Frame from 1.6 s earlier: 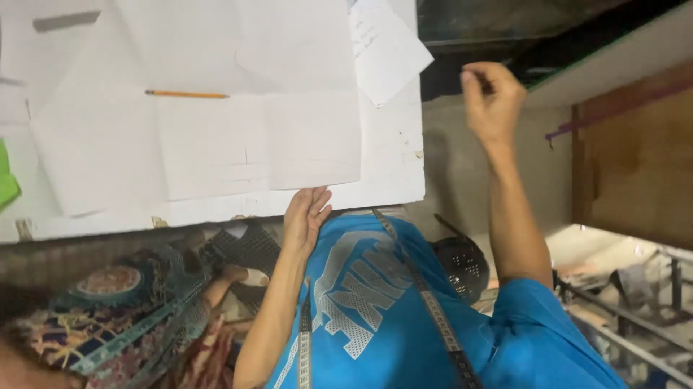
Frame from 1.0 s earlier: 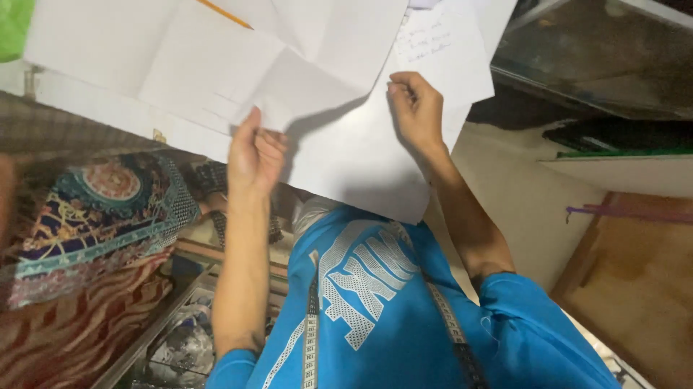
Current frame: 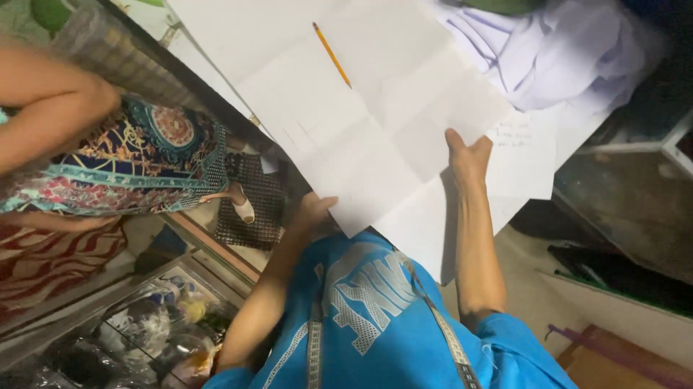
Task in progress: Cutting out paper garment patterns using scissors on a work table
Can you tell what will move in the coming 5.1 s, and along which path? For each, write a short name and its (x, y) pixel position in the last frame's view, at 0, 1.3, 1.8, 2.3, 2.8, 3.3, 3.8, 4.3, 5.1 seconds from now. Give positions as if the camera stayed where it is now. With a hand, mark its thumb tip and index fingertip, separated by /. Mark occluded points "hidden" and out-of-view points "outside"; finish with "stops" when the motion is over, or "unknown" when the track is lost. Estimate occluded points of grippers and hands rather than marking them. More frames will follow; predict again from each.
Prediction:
large white pattern paper sheet: (346, 92) (390, 106) (390, 104) (389, 102) (384, 63) stops
right hand: (442, 124)/(478, 130) (485, 163)/(496, 169) (486, 170)/(495, 171) (488, 166)/(509, 181) (451, 95)/(467, 84) outside outside (317, 50)/(323, 2) (353, 24)/outside

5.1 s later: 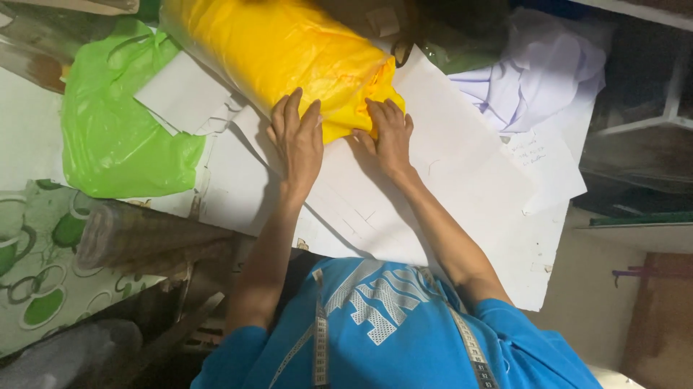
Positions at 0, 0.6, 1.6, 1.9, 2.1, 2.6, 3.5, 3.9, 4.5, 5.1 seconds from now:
clear plastic bag of yellow fabric: (287, 56) (279, 61) (267, 76) (269, 78) (271, 78) (279, 76) (292, 77) stops
left hand: (317, 117)/(319, 104) (280, 102)/(291, 96) (292, 112)/(310, 124) (270, 143)/(274, 137) (249, 141)/(243, 142) (272, 82)/(262, 95) (303, 109)/(295, 105) (306, 130)/(299, 128) (305, 110)/(290, 117) (309, 109)/(290, 107)
right hand: (355, 130)/(368, 100) (327, 132)/(351, 102) (311, 100)/(323, 91) (312, 94)/(323, 81) (311, 96)/(324, 82) (319, 110)/(332, 98) (321, 118)/(329, 110) (323, 119)/(336, 107) (332, 128)/(367, 103) (332, 145)/(329, 100)

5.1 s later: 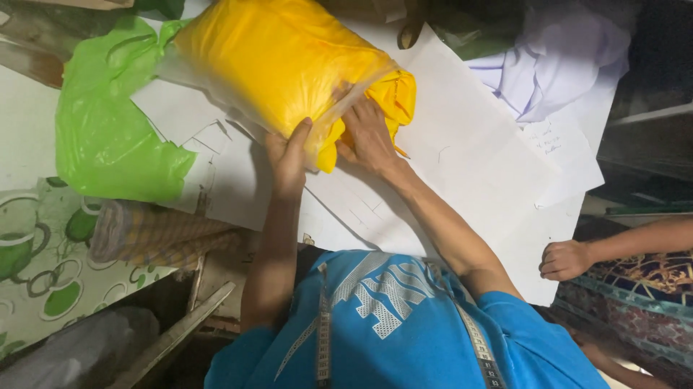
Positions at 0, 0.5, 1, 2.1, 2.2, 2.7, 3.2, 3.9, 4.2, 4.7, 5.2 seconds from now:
clear plastic bag of yellow fabric: (290, 70) (304, 48) (393, 106) (369, 133) (368, 132) (368, 133) (369, 129) (360, 118) (357, 116) (324, 100) (301, 62)
left hand: (311, 106)/(292, 103) (310, 99)/(299, 70) (239, 103)/(229, 78) (290, 102)/(295, 103) (291, 99)/(296, 99) (282, 100)/(287, 96) (349, 150)/(333, 139) (435, 185)/(419, 178) (421, 176)/(419, 174) (404, 191)/(407, 187) (332, 90)/(327, 66)
right hand: (337, 139)/(333, 93) (369, 103)/(368, 101) (466, 119)/(490, 97) (445, 150)/(447, 131) (448, 149)/(449, 133) (438, 151)/(443, 136) (476, 147)/(465, 147) (429, 173)/(431, 153) (434, 173)/(432, 156) (342, 124)/(341, 114) (335, 114)/(341, 111)

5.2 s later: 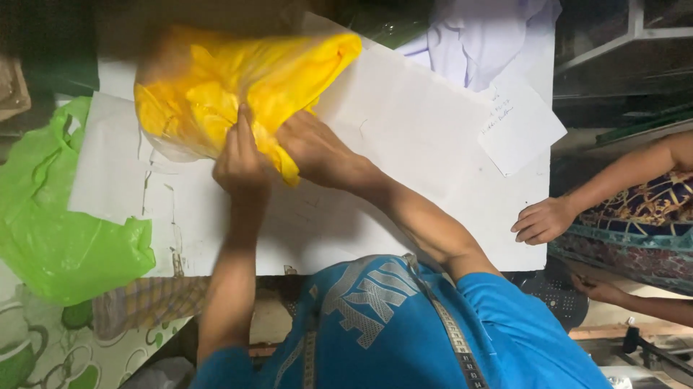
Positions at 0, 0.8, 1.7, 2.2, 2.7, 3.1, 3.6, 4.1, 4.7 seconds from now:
large white pattern paper sheet: (374, 130) (374, 130) (374, 130) (374, 130) (354, 202) (367, 200) (335, 187) (386, 204) (386, 204)
yellow pencil: hidden (304, 138) (313, 172) (481, 165) (491, 139) (495, 152) stops
clear plastic bag of yellow fabric: (238, 92) (179, 66) (199, 26) (210, 3) (210, 3) (210, 3) (210, 3) hidden hidden
left hand: (253, 131)/(239, 110) (283, 40)/(271, 35) (304, 235)/(275, 221) (288, 232)/(264, 219) (285, 253)/(250, 252) (338, 269)/(295, 278) (338, 265)/(300, 280) (394, 248)/(377, 237) (591, 386)/(584, 367)
right hand: (270, 148)/(277, 142) (445, 195)/(463, 181) (341, 163)/(337, 163) (475, 197)/(475, 197) (487, 161)/(499, 164) (485, 188)/(500, 169) (580, 200)/(581, 189) (584, 310)/(582, 301) outside

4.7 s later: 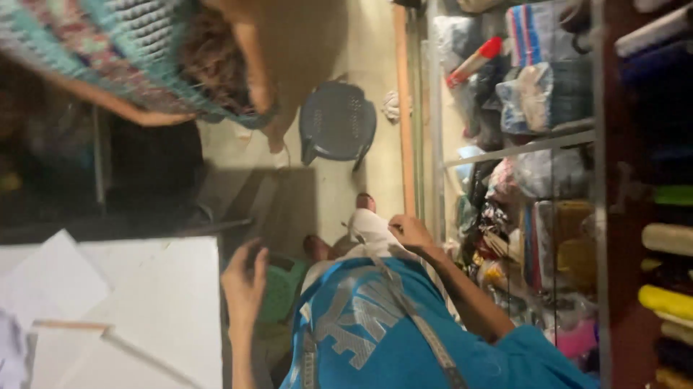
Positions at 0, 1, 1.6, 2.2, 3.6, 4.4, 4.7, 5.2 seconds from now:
scissors with yellow and black handles: hidden hidden hidden outside outside (384, 131) (393, 170) (357, 265)
left hand: (262, 253)/(259, 242) (332, 168)/(331, 174) (339, 89)/(339, 92) (369, 43)/(369, 50) outside (373, 132)/(371, 133) (386, 172)/(380, 172) (349, 265)/(343, 258)
right hand: (390, 229)/(388, 230) (438, 79)/(437, 84) outside outside outside (393, 88)/(378, 108) (386, 147)/(392, 160) (375, 249)/(359, 260)

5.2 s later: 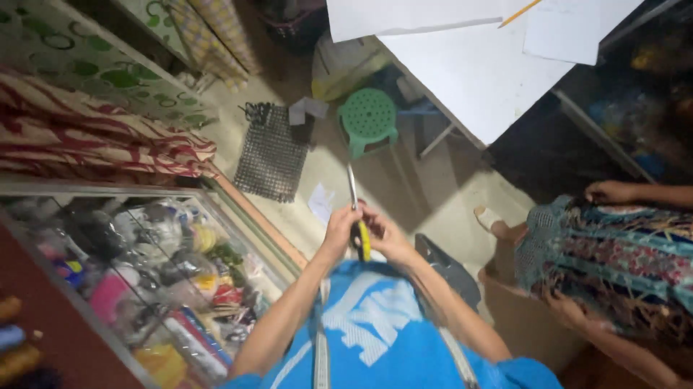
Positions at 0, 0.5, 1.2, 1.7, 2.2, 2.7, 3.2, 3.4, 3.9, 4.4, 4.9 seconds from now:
large white pattern paper sheet: (412, 15) (412, 15) (386, 19) outside outside outside outside outside outside (370, 2) (368, 10)
scissors with yellow and black handles: (356, 216) (316, 116) (334, 90) (334, 89) (349, 125) (344, 140) (349, 111) (348, 101) (343, 92) (346, 83) (351, 76)
left hand: (364, 211)/(372, 212) (320, 92)/(341, 105) (337, 19)/(330, 38) (342, 33)/(340, 43) (336, 25)/(345, 27) (334, 28)/(345, 22) (339, 37)/(343, 34) (340, 41)/(340, 37) (346, 32)/(348, 36) (355, 29)/(352, 33) (353, 36)/(353, 36)
right hand: (356, 243)/(357, 221) (339, 132)/(329, 130) (314, 96)/(329, 95) (320, 97)/(332, 91) (341, 135)/(349, 124) (343, 155)/(346, 152) (341, 121)/(349, 105) (340, 110)/(348, 95) (329, 103)/(340, 87) (333, 93)/(345, 81) (336, 90)/(351, 71)

